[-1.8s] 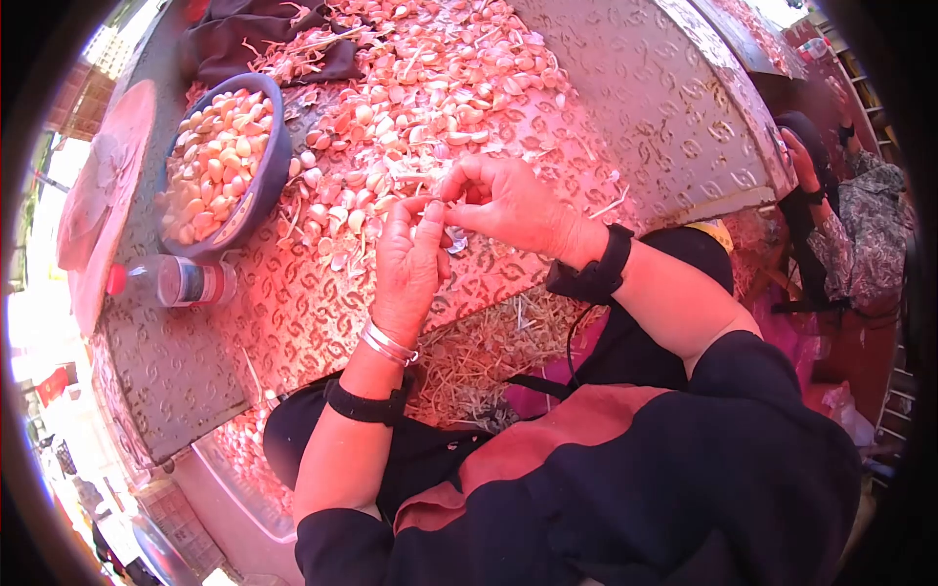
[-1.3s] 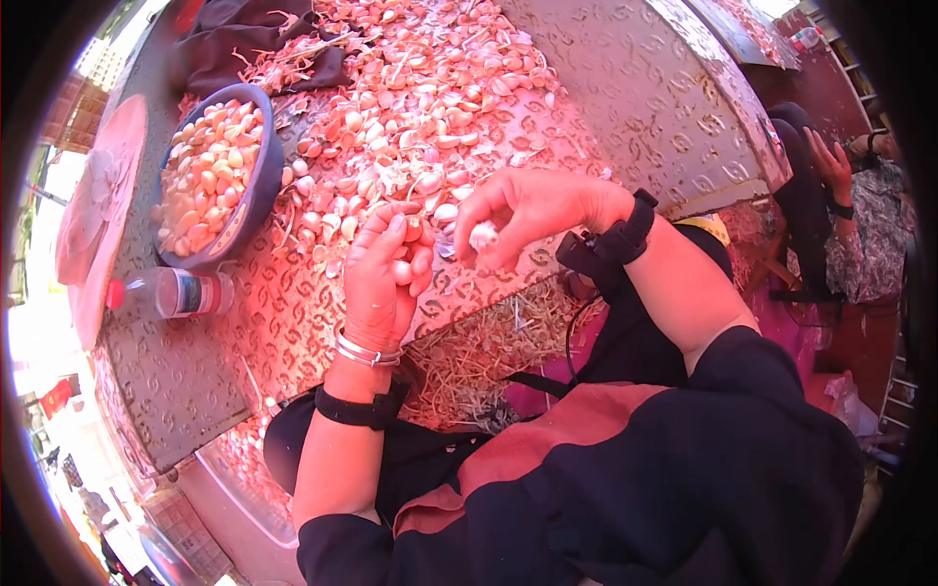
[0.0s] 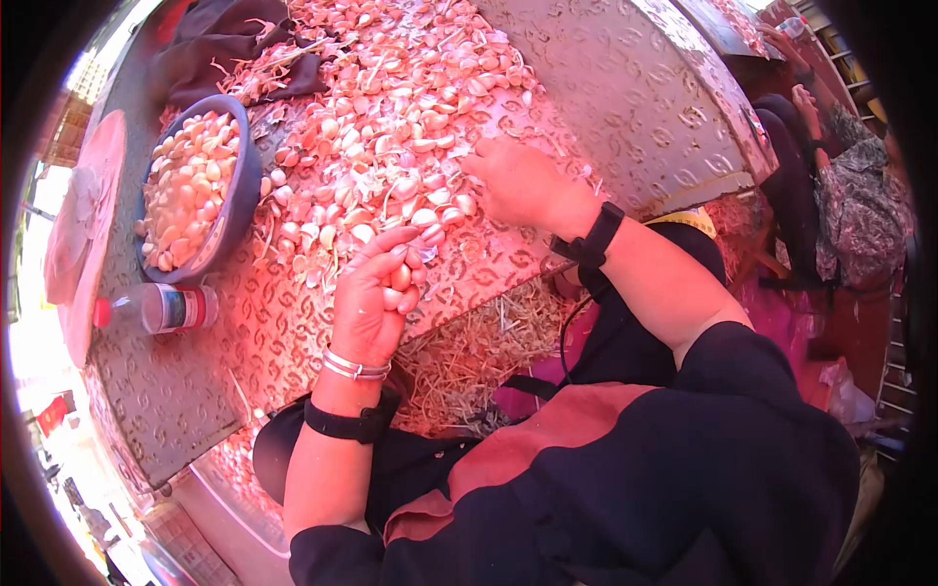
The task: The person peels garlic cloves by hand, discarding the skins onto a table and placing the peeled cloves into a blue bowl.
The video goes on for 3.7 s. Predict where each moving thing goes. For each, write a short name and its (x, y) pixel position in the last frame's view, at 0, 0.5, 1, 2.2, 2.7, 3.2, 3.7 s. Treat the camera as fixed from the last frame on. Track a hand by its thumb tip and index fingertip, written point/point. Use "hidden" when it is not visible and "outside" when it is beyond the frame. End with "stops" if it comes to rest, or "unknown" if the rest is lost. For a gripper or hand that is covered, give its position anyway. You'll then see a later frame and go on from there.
handful of garlic cloves: (400, 281) (402, 285) (404, 285) (395, 270) (402, 279) (418, 284) (489, 435)
garlic clove: hidden hidden hidden hidden hidden (418, 222) (528, 408)
left hand: (396, 242)/(414, 230) (388, 234)/(419, 232) (390, 229)/(412, 239) (413, 243)/(412, 232) (388, 242)/(404, 233) (410, 240)/(423, 224) (503, 396)/(543, 402)
right hand: (488, 184)/(478, 173) (477, 173)/(471, 163) (462, 204)/(444, 188) (435, 219)/(434, 220) (503, 169)/(495, 158) (433, 228)/(419, 209) (526, 123)/(522, 103)

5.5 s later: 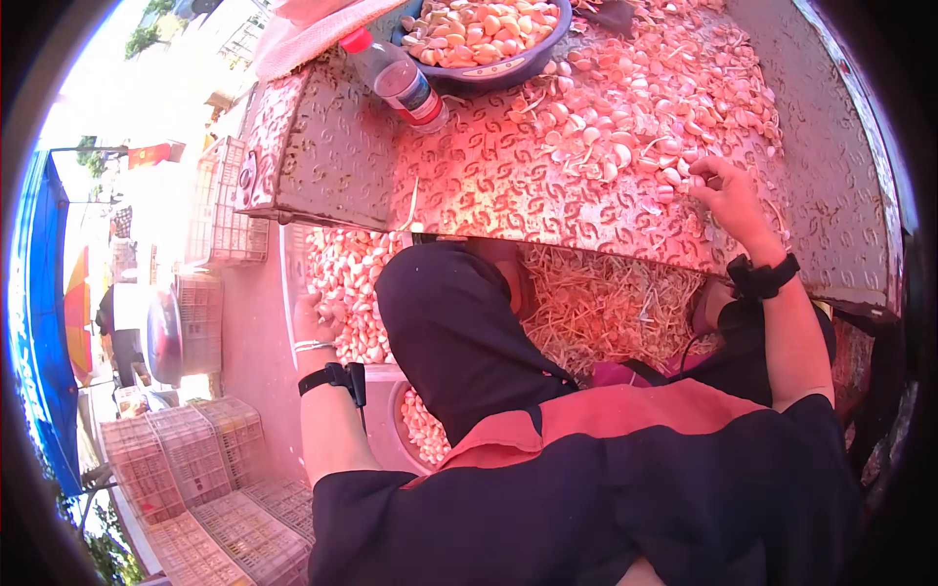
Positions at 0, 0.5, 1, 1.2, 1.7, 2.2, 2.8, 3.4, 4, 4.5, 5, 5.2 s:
garlic clove: (695, 182) (679, 184) (712, 201) (769, 339) (725, 240) (690, 185) hidden hidden hidden hidden hidden hidden
garlic clove: hidden hidden hidden hidden hidden hidden hidden (681, 168) (682, 170) (755, 287) (774, 277) (783, 271)
left hand: (318, 291)/(324, 289) (638, 202)/(630, 186) (703, 220)/(703, 190) (768, 364)/(768, 338) (772, 385)/(781, 353) (678, 178)/(686, 174) (655, 168)/(668, 178) (653, 165)/(668, 174) (657, 168)/(665, 171) (647, 160)/(658, 164) (656, 154)/(668, 174) (648, 151)/(664, 170)
right hand: (696, 185)/(695, 173) (678, 193)/(676, 173) (716, 218)/(723, 194) (801, 350)/(796, 348) (808, 362)/(805, 369) (707, 201)/(705, 173) (696, 172)/(694, 160) (687, 173)/(684, 157) (685, 173)/(674, 158) (766, 306)/(741, 271) (841, 428)/(829, 430) (800, 286)/(768, 269)

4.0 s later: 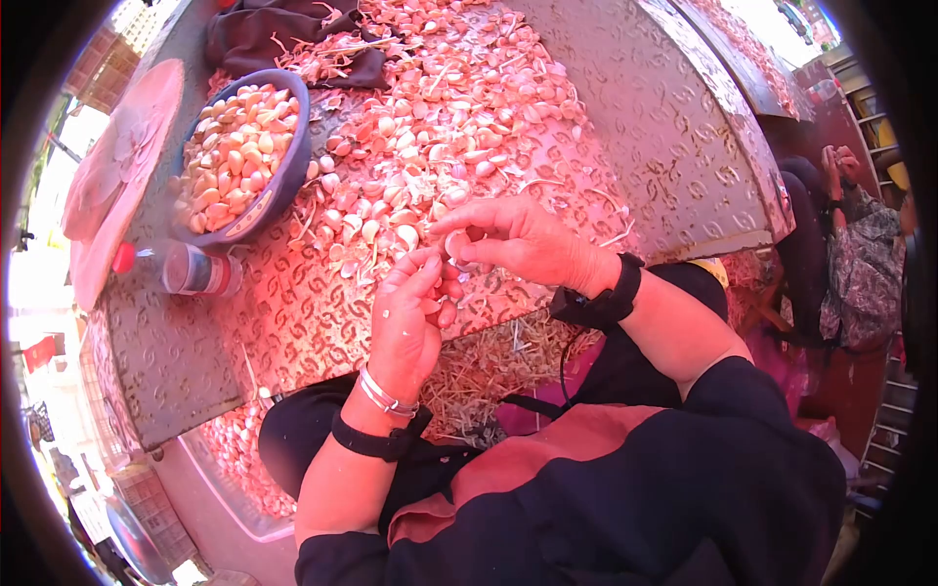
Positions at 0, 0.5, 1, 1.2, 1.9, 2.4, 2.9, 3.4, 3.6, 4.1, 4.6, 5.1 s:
garlic clove: (459, 246) (530, 460) (543, 459) (550, 458) (393, 286) hidden hidden hidden hidden hidden hidden hidden
handful of garlic cloves: (438, 293) (419, 298) (427, 298) (420, 297) (398, 302) hidden hidden hidden hidden hidden hidden (445, 295)
left hand: (432, 257)/(444, 251) (418, 253)/(435, 248) (423, 246)/(444, 260) (411, 250)/(435, 262) (384, 246)/(411, 243) (444, 255)/(445, 256) (461, 250)/(468, 257) (465, 255)/(471, 263) (465, 264)/(472, 271) (463, 262)/(474, 272) (474, 282)/(478, 275) (437, 252)/(459, 254)
right hand: (464, 247)/(445, 237) (554, 468)/(500, 458) outside (581, 467)/(522, 469) (469, 253)/(457, 244) (471, 238)/(456, 217) (471, 249)/(457, 238) (474, 260)/(469, 250) (480, 266)/(468, 256) (474, 255)/(459, 248) (503, 221)/(499, 214) (462, 244)/(447, 227)

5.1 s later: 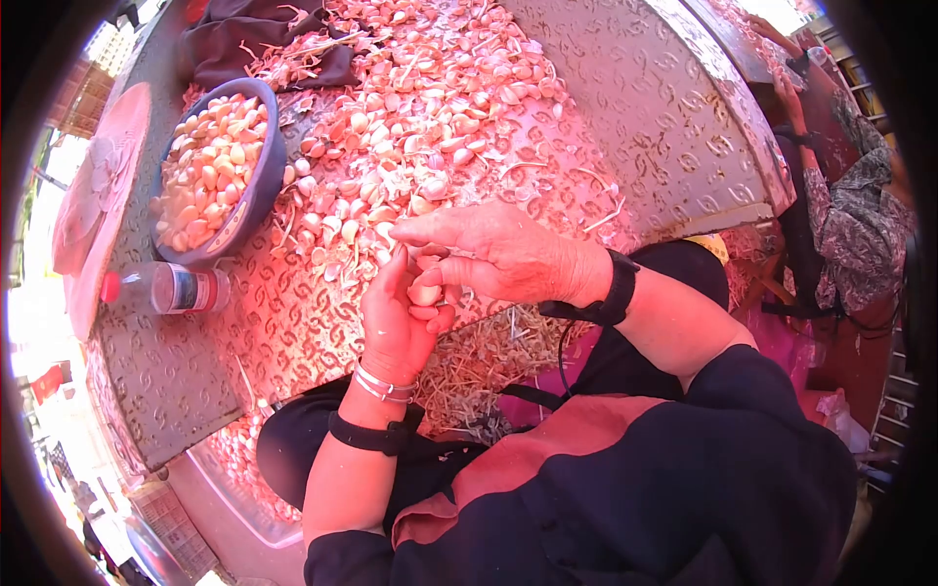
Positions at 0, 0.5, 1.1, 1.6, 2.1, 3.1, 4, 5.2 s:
handful of garlic cloves: (425, 293) (417, 288) (411, 292) (401, 293) (425, 292) (371, 309) (418, 307) hidden
garlic clove: hidden hidden hidden hidden hidden (423, 229) (425, 274) hidden
left hand: (413, 249)/(436, 250) (407, 256)/(424, 251) (398, 255)/(423, 247) (383, 258)/(407, 254) (416, 255)/(422, 234) (357, 278)/(371, 263) (413, 270)/(434, 247) unknown
right hand: (436, 240)/(420, 223) (468, 213)/(457, 200) (463, 216)/(458, 210) (432, 218)/(423, 209) (437, 252)/(429, 254) (426, 235)/(407, 220) (450, 275)/(433, 261) (459, 240)/(443, 223)

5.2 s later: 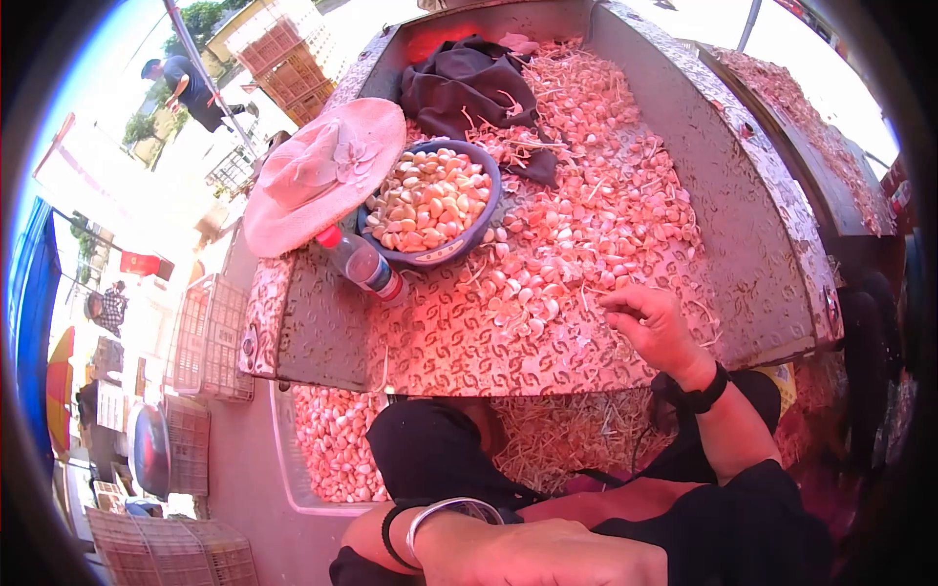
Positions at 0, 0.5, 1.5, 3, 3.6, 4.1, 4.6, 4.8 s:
garlic clove: hidden hidden hidden (598, 306) (569, 315) hidden hidden hidden
left hand: outside (585, 404)/(592, 392) (557, 335)/(571, 333) (460, 373)/(464, 355) (564, 312)/(573, 310) (565, 327)/(573, 314) (597, 314)/(603, 304) (603, 325)/(609, 313)
right hand: (613, 318)/(608, 305) (620, 362)/(612, 343) (570, 359)/(563, 345) (605, 298)/(603, 293) (621, 272)/(617, 262) (646, 304)/(645, 296) (617, 303)/(610, 302) (611, 306)/(603, 309)

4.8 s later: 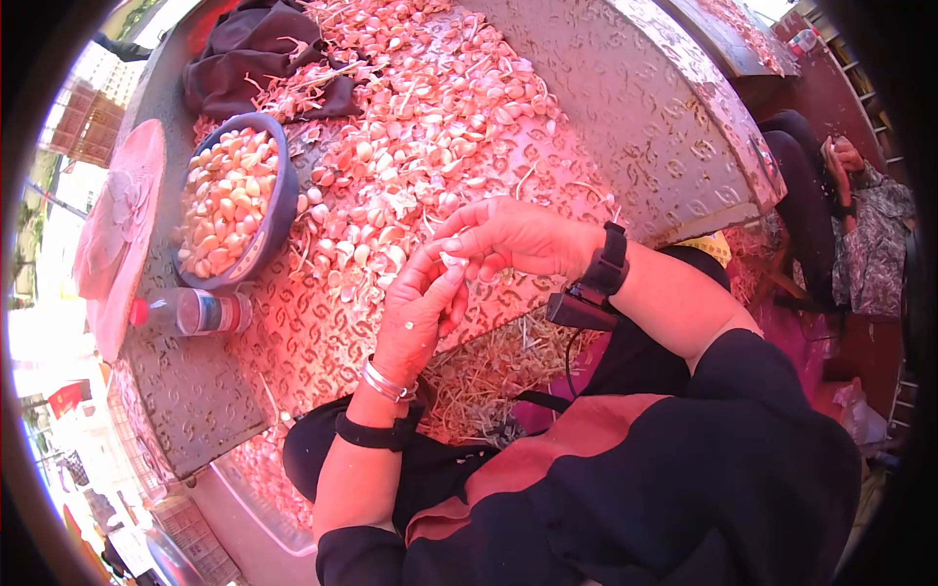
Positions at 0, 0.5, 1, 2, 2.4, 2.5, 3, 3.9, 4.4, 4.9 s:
garlic clove: (453, 259) (489, 368) (447, 323) (398, 270) (411, 265) hidden hidden hidden hidden hidden
handful of garlic cloves: hidden hidden hidden hidden hidden hidden hidden (435, 268) (414, 278) (421, 282)
left hand: (453, 268)/(456, 247) (477, 369)/(500, 354) outside (430, 267)/(412, 243) (434, 254)/(423, 237) (431, 253)/(424, 240) (404, 241)/(418, 249) (412, 244)/(428, 249) (400, 258)/(418, 236) (417, 264)/(430, 242)
right hand: (451, 243)/(446, 245) (458, 215)/(446, 206) (464, 213)/(457, 203) (428, 232)/(424, 234) (433, 236)/(434, 241) (434, 237)/(435, 244) (436, 228)/(436, 235) (435, 239)/(435, 246) (480, 205)/(474, 193) (472, 192)/(459, 178)

